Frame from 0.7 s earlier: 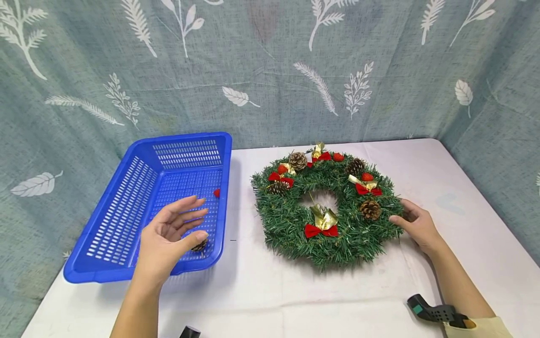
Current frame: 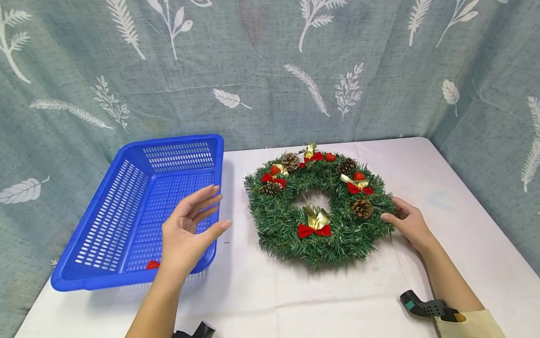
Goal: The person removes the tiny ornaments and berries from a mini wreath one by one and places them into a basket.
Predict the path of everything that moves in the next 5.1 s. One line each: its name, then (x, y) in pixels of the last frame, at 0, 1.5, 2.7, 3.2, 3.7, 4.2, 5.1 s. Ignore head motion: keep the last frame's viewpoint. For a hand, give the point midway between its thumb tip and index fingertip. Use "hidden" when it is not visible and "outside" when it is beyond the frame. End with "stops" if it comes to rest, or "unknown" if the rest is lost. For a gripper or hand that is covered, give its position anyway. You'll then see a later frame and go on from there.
brown pine cone: (362, 208) (362, 208) (362, 208) (362, 208) (361, 209) (361, 209) (358, 194)
left hand: (211, 206) (294, 183) (358, 191) (358, 200) (357, 206) (356, 208) (353, 193)

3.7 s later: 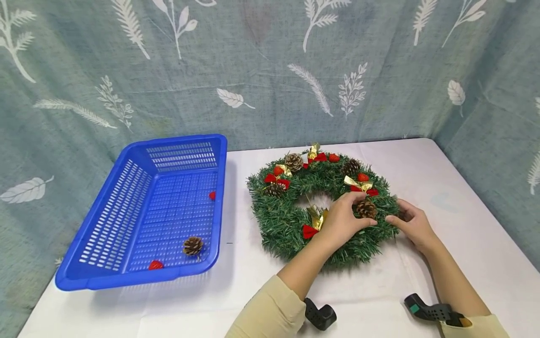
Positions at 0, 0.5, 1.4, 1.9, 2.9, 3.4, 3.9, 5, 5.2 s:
brown pine cone: (365, 210) (365, 210) (363, 195) (345, 190) (320, 199) (300, 209) (283, 220) (249, 221) (241, 219)
left hand: (361, 207) (360, 210) (357, 193) (339, 188) (314, 198) (294, 208) (278, 220) (244, 221) (234, 219)

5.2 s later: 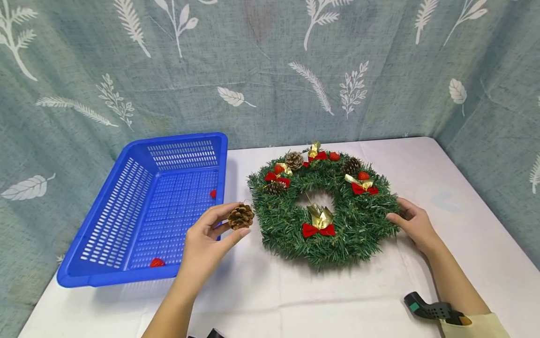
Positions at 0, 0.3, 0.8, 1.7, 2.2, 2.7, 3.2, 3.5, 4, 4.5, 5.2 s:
brown pine cone: (241, 217) (223, 215) (200, 209) (200, 213) (201, 217) (203, 222) (207, 220) stops
left hand: (234, 218) (217, 216) (193, 207) (195, 210) (196, 214) (198, 215) (190, 209) (194, 208) (209, 204) (237, 194) (255, 178)

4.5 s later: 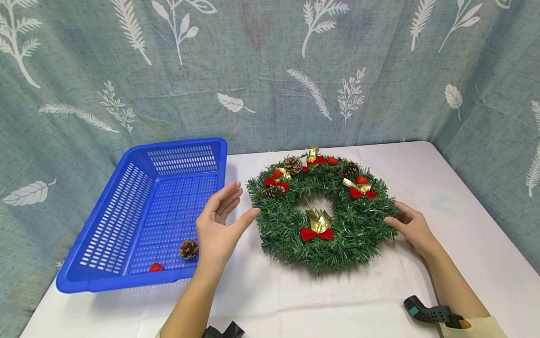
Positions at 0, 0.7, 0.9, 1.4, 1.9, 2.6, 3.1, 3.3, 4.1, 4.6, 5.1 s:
left hand: (236, 197) (254, 182) (258, 181) (263, 182) (265, 186) (268, 190) (268, 189) (269, 189) (270, 187) (269, 186) (268, 192)

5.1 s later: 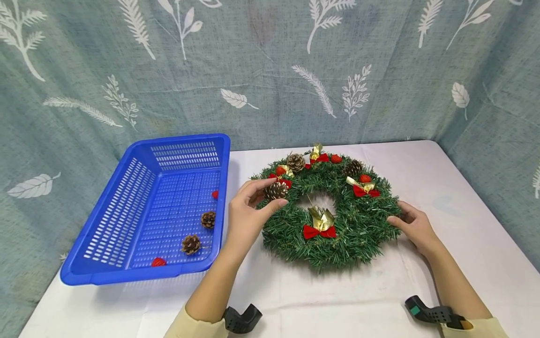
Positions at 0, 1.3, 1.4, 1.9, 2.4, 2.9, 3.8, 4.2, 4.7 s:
white-tipped dark pine cone: (276, 192) (222, 208) (215, 209) (176, 210) (135, 216) (135, 219) (165, 248) stops
left hand: (270, 190) (218, 206) (212, 207) (172, 209) (132, 212) (134, 218) (154, 230) (150, 222) (160, 208)

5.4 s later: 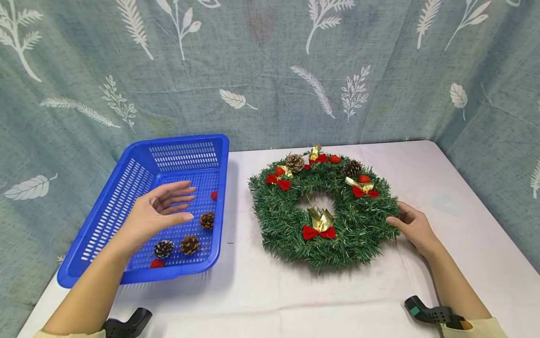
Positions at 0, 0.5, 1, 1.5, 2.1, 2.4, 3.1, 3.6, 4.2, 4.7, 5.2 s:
left hand: (183, 198) (202, 192) (216, 189) (224, 184) (246, 181) (259, 175) (272, 168) (273, 160) (269, 167) stops

